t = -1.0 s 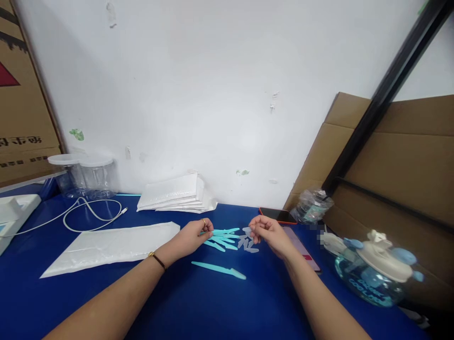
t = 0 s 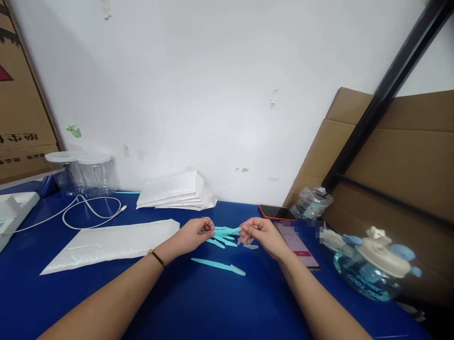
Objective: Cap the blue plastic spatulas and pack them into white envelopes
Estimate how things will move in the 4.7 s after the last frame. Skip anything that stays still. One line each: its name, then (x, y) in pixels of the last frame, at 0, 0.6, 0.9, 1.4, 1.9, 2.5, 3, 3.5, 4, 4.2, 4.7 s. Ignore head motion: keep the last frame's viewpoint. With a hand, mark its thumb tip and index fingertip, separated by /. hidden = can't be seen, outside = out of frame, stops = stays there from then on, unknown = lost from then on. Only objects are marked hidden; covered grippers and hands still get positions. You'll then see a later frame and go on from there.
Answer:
blue plastic spatula: (220, 231) (221, 237) (219, 258) stops
translucent plastic cap: (239, 230) (240, 235) (237, 261) (233, 263) stops
blue plastic spatula: hidden hidden hidden (212, 235) (211, 234) (213, 244) (212, 254) stops
translucent plastic cap: hidden hidden hidden (244, 241) (235, 230) (229, 243) (230, 252) stops
blue plastic spatula: hidden hidden hidden hidden hidden hidden (218, 237) (216, 234) (220, 242) (221, 251) (222, 252)
translucent plastic cap: hidden hidden hidden hidden hidden hidden (251, 241) (244, 231) (237, 242) (238, 258) (238, 261)
left hand: (215, 231)/(213, 233) (218, 240)/(215, 240) (215, 258)/(212, 258) (210, 240)/(208, 241) (217, 233)/(215, 236) (220, 246)/(219, 248) (214, 241)/(217, 238) (214, 229)/(213, 233) (219, 240)/(216, 246) (215, 242)/(214, 240) (208, 234)/(210, 228)
right hand: (244, 226)/(242, 228) (243, 232)/(242, 236) (253, 243)/(254, 243) (252, 248)/(250, 250) (242, 234)/(245, 231) (233, 247)/(234, 246) (257, 242)/(253, 239) (246, 231)/(247, 232) (240, 243)/(239, 244) (246, 240)/(242, 241) (250, 249)/(248, 247)

